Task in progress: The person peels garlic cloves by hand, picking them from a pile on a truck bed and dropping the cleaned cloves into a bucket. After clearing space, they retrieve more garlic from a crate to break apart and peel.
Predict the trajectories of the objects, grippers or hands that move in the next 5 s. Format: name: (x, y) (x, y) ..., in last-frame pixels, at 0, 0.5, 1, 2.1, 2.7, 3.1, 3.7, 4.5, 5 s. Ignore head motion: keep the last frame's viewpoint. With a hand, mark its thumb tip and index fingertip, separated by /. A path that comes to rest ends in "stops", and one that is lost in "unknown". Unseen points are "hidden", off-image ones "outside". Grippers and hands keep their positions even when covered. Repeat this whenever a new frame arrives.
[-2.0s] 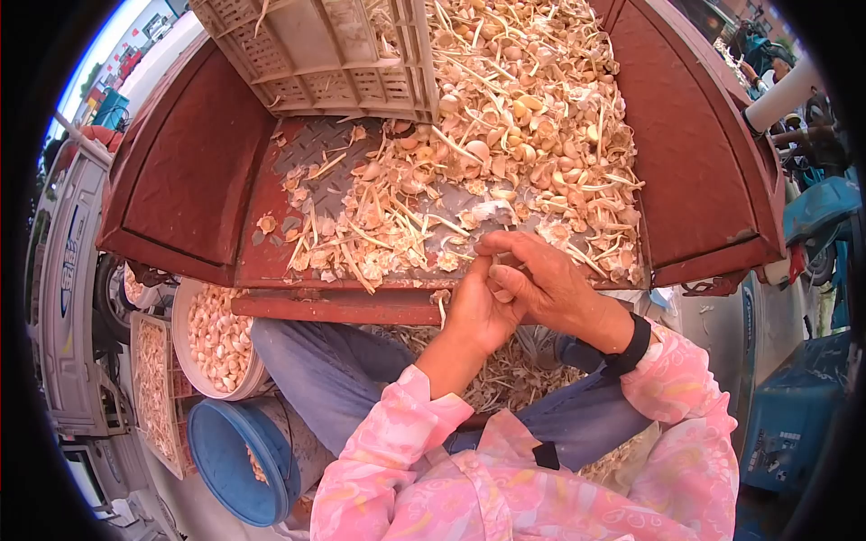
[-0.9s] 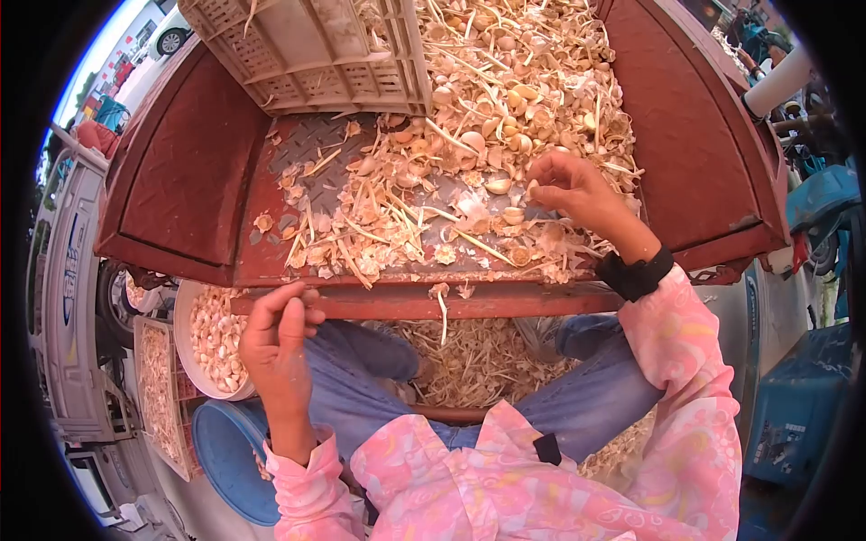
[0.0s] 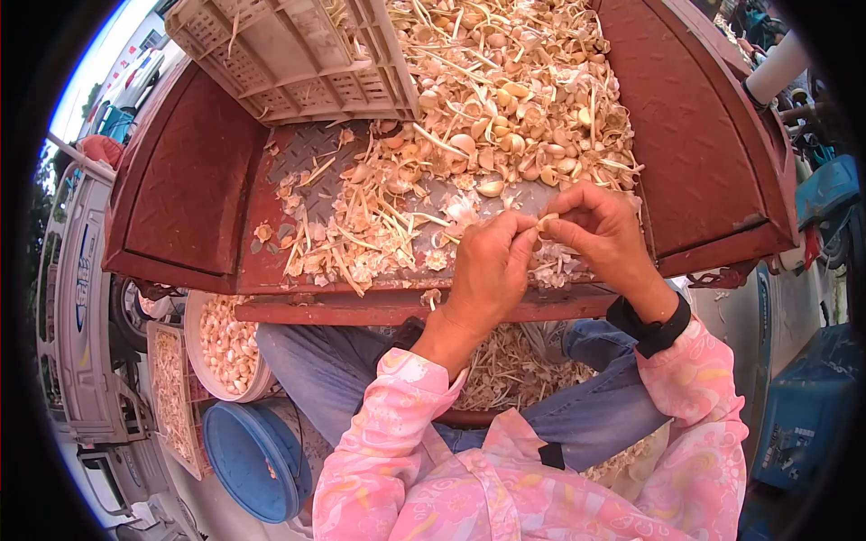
pale yellow garlic clove: (545, 222) (545, 223) (541, 189) hidden hidden hidden hidden hidden hidden
garlic clove: hidden hidden hidden (540, 177) (499, 219) (481, 228) (481, 242) (395, 283) (340, 309)
left hand: (531, 232)/(534, 231) (535, 224)/(539, 226) (522, 199)/(521, 197) (509, 198)/(499, 187) (494, 219)/(500, 212) (482, 229)/(481, 220) (486, 249)/(478, 225) (461, 222)/(472, 218) (323, 284)/(340, 289)
right hand: (550, 226)/(555, 216) (554, 229)/(563, 220) (548, 202)/(558, 190) (552, 184)/(551, 175) (519, 220)/(508, 201) (506, 247)/(499, 228) (500, 247)/(501, 235) (512, 174)/(515, 168) (520, 212)/(513, 209)

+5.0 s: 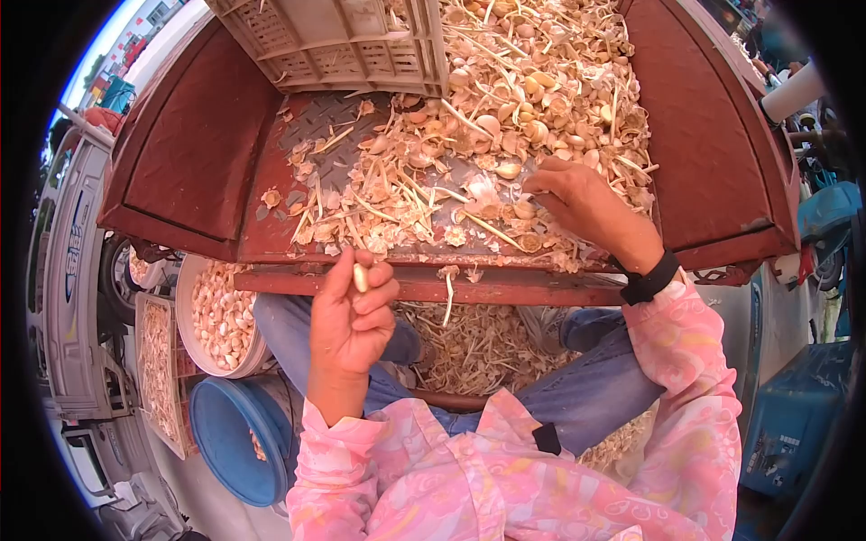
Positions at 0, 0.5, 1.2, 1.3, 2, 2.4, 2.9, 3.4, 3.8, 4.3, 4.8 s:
pinkish garlic clove: hidden hidden (533, 169) (533, 169) (533, 169) (536, 175) (540, 181) (373, 254) hidden hidden hidden
white garlic clove: hidden hidden hidden hidden hidden hidden hidden hidden (533, 171) (493, 200) (495, 199)
left hand: (343, 250)/(362, 256) (215, 433)/(213, 427) (508, 213)/(514, 203) (508, 217)/(513, 207) (418, 216)/(421, 205) (207, 293)/(203, 285) (501, 229)/(519, 224) (357, 208)/(377, 208) (197, 284)/(195, 282) (495, 211)/(492, 185) (486, 211)/(496, 197)
right hand: (544, 195)/(537, 192) (547, 188)/(544, 181) (532, 216)/(532, 207) (532, 221)/(533, 211) (555, 170)/(551, 158) (539, 157)/(534, 149) (542, 191)/(541, 179) (508, 176)/(499, 154) (528, 173)/(518, 154) (505, 197)/(498, 202) (498, 206)/(514, 200)

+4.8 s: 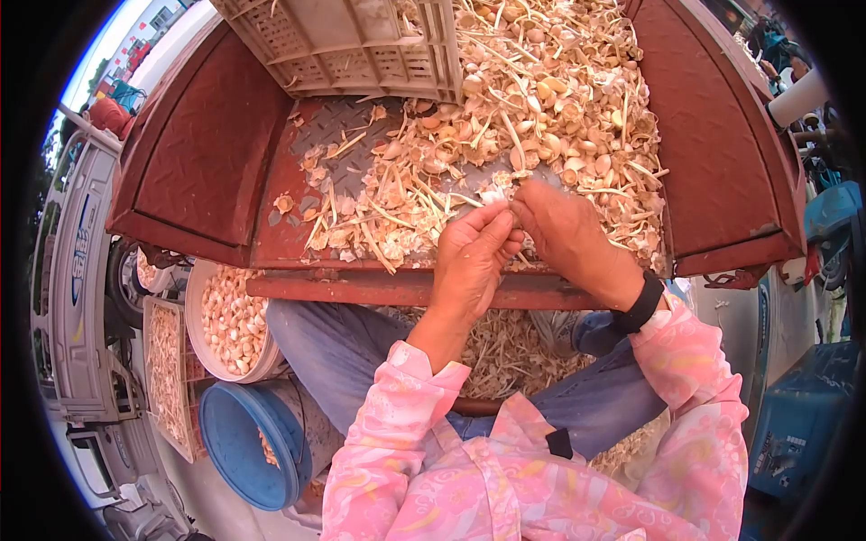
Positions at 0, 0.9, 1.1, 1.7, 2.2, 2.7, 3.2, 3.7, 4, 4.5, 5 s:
garlic clove: hidden hidden (532, 181) (464, 244) hidden hidden hidden hidden hidden hidden hidden
garlic clove with stalk: (522, 160) hidden hidden (508, 158) (503, 171) (475, 225) hidden hidden hidden hidden hidden
large yellowish garlic clove: hidden hidden hidden hidden hidden hidden hidden (546, 192) (563, 195) (566, 215) (456, 297)
left hand: (503, 218)/(512, 203) outside outside (443, 223)/(470, 215) (226, 269)/(226, 256) (460, 227)/(472, 233) (214, 292)/(220, 293) (458, 231)/(459, 210) (547, 199)/(551, 198) (547, 218)/(552, 222) (450, 252)/(478, 263)
right hand: (515, 213)/(530, 207) (528, 186)/(531, 179) (534, 187)/(534, 176) (518, 184)/(507, 165) (521, 194)/(516, 190) (494, 269)/(491, 238) (560, 207)/(549, 199) (556, 191)/(540, 174) (575, 196)/(564, 175) (576, 218)/(569, 195) (547, 218)/(547, 199)

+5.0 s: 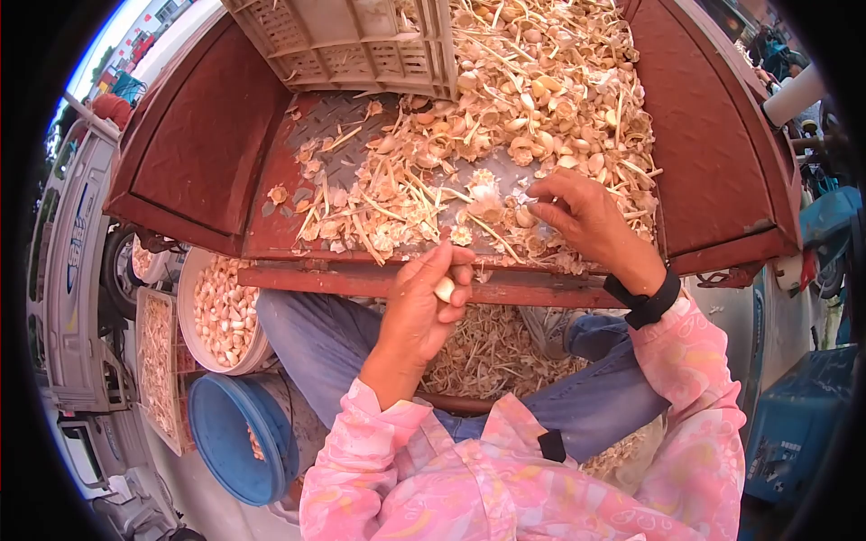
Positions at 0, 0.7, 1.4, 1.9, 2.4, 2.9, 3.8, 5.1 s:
cream garlic clove: hidden (487, 240) (500, 244) (506, 304) (514, 453) (452, 266) (506, 297) (540, 231)
left hand: (438, 242)/(466, 254) (381, 286)/(372, 258) (483, 239)/(494, 229) outside (475, 459)/(524, 421) (436, 268)/(443, 249) (491, 303)/(492, 290) (534, 223)/(540, 242)
right hand: (537, 212)/(538, 193) (495, 252)/(491, 233) (523, 229)/(513, 224) (547, 202)/(538, 198) (529, 211)/(518, 192) (513, 220)/(506, 202) (512, 287)/(518, 286) (552, 246)/(562, 241)

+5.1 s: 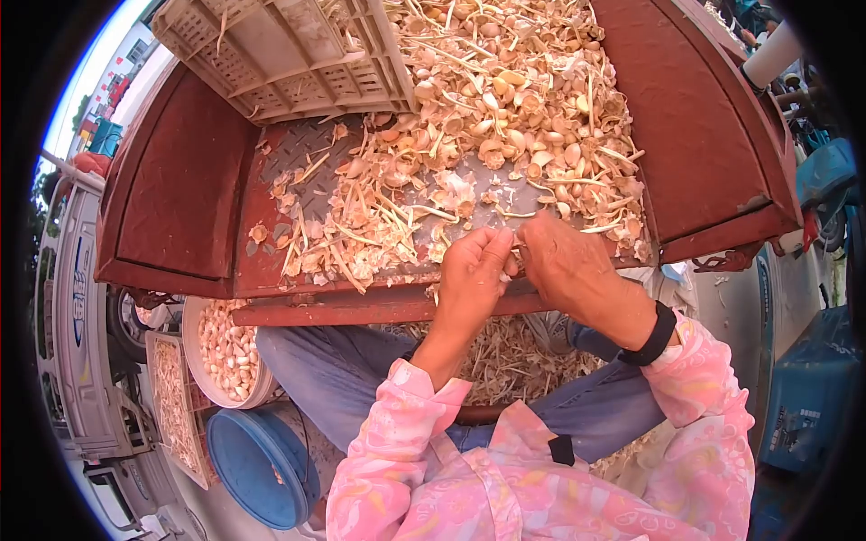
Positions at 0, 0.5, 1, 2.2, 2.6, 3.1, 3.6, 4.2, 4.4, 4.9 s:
cream garlic clove: (516, 239) (416, 256) hidden hidden hidden hidden hidden hidden hidden hidden
garlic clove: hidden hidden hidden (518, 194) (517, 237) hidden hidden hidden hidden hidden
slender garlic clove: hidden hidden hidden hidden hidden (533, 211) (559, 194) (693, 389) hidden hidden
left hand: (508, 232)/(517, 251) (398, 252)/(421, 246) (247, 284)/(247, 268) (512, 175)/(513, 178) (505, 221)/(516, 222) (592, 534)/(634, 516) outside (578, 236)/(580, 227) (599, 214)/(599, 201) (564, 222)/(556, 204)
right hand: (530, 253)/(539, 247) (552, 250)/(564, 244) (587, 195)/(587, 183) (558, 199)/(552, 178) (527, 230)/(525, 217) (571, 209)/(571, 196) (565, 191)/(556, 188) (692, 394)/(705, 378) (752, 513)/(746, 521) (766, 497)/(763, 499)

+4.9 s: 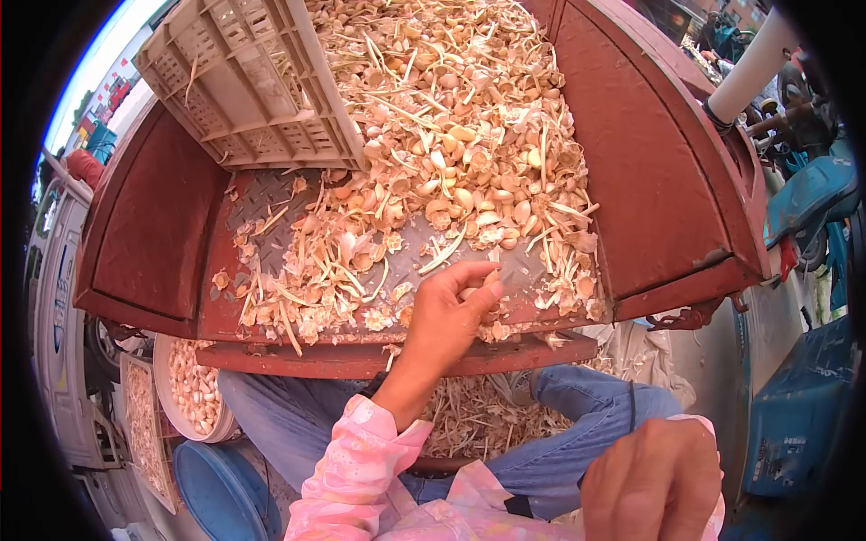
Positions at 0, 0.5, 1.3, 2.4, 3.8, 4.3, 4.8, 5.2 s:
small garlic clove: (494, 275) (461, 295) hidden hidden hidden hidden hidden hidden
white garlic clove: hidden hidden hidden hidden (440, 251) (420, 271) (399, 294) hidden
left hand: (501, 288)/(496, 268) (454, 305)/(462, 291) (375, 280)/(380, 269) (429, 288)/(454, 291) (413, 273)/(398, 269) (398, 282)/(388, 275) (391, 290)/(404, 279) (389, 264)/(399, 247)
right hand: outside (476, 304)/(489, 303) (535, 238)/(537, 226) (518, 240)/(519, 246) (458, 253)/(457, 244) (449, 248)/(458, 241) (458, 232)/(463, 247) (492, 242)/(493, 227)

